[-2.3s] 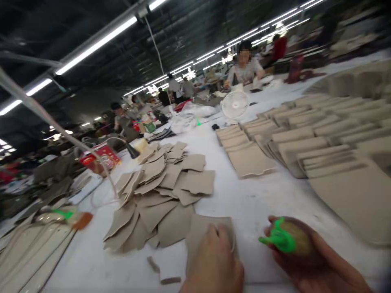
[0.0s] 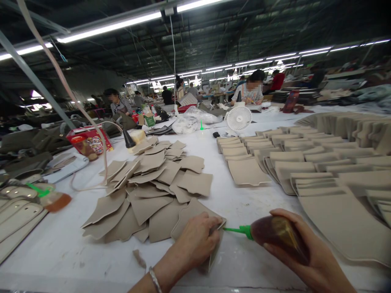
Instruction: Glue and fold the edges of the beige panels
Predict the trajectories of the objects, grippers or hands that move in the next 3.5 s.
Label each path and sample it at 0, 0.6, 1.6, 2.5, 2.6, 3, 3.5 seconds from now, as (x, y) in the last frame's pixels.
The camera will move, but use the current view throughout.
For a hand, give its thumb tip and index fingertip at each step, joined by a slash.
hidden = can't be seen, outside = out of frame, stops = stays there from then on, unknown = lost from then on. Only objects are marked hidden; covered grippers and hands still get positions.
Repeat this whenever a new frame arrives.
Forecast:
glue bottle with green nozzle: (276, 235) (274, 248) (270, 271) (273, 271) (273, 270) (271, 252) (270, 232)
left hand: (215, 230)/(227, 223) (215, 230)/(226, 222) (213, 233)/(219, 217) (212, 231)/(218, 217) (212, 231)/(218, 217) (213, 231)/(222, 218) (212, 230)/(223, 219)
right hand: (269, 235)/(273, 214) (267, 244)/(269, 223) (267, 268)/(266, 240) (268, 270)/(267, 240) (267, 272)/(266, 240) (264, 252)/(265, 227) (263, 240)/(268, 215)

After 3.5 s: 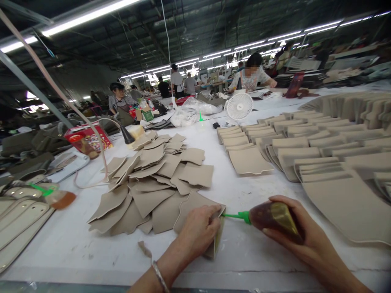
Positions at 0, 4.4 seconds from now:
glue bottle with green nozzle: (273, 220) (333, 238)
beige panel: (199, 217) (252, 161)
beige panel: (197, 174) (206, 217)
left hand: (215, 220)/(225, 208) (219, 233)/(220, 217)
right hand: (266, 228)/(271, 203) (343, 241)/(315, 215)

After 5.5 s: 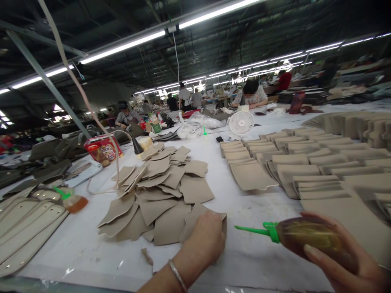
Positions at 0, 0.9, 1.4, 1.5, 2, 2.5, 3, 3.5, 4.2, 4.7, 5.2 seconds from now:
glue bottle with green nozzle: (310, 240) (273, 227) (275, 237) (275, 229) (276, 246) (277, 253) (273, 268) (276, 252) (278, 238) (280, 238) (277, 261)
left hand: (216, 232)/(224, 228) (218, 232)/(224, 233) (219, 232)/(224, 234) (220, 232)/(224, 234) (221, 233)/(227, 230) (223, 233)/(227, 222) (224, 234)/(227, 222) (222, 231)/(228, 223) (220, 229)/(228, 221) stops
right hand: (303, 236)/(305, 215) (263, 235)/(267, 211) (266, 233)/(269, 213) (266, 233)/(271, 213) (269, 245)/(271, 222) (268, 261)/(271, 234) (268, 275)/(267, 239) (266, 253)/(269, 227) (268, 239)/(276, 220) (269, 241)/(277, 220) (268, 260)/(270, 234)

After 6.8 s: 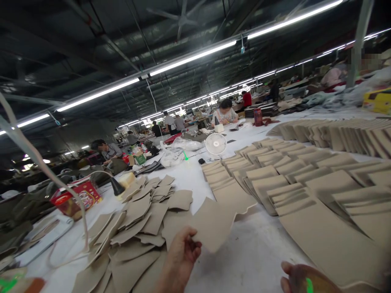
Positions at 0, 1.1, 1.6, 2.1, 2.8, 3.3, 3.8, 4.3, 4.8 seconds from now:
glue bottle with green nozzle: hidden hidden hidden outside (315, 289) (274, 280) (277, 279) (282, 277) outside
beige panel: (180, 199) (181, 201) (193, 232) (210, 290) (205, 281) (205, 279) (205, 279) (205, 281) (205, 288)

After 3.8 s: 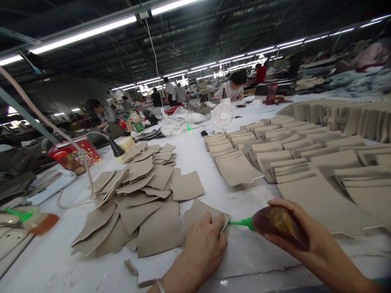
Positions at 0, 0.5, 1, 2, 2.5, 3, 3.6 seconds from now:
glue bottle with green nozzle: (277, 225) (279, 225) (279, 256) (280, 263) (279, 231) (281, 229) (279, 246)
right hand: (267, 228)/(270, 206) (271, 231)/(273, 208) (271, 249)/(269, 224) (272, 265)/(270, 234) (272, 234)/(275, 213) (273, 230)/(278, 209) (273, 244)/(274, 220)

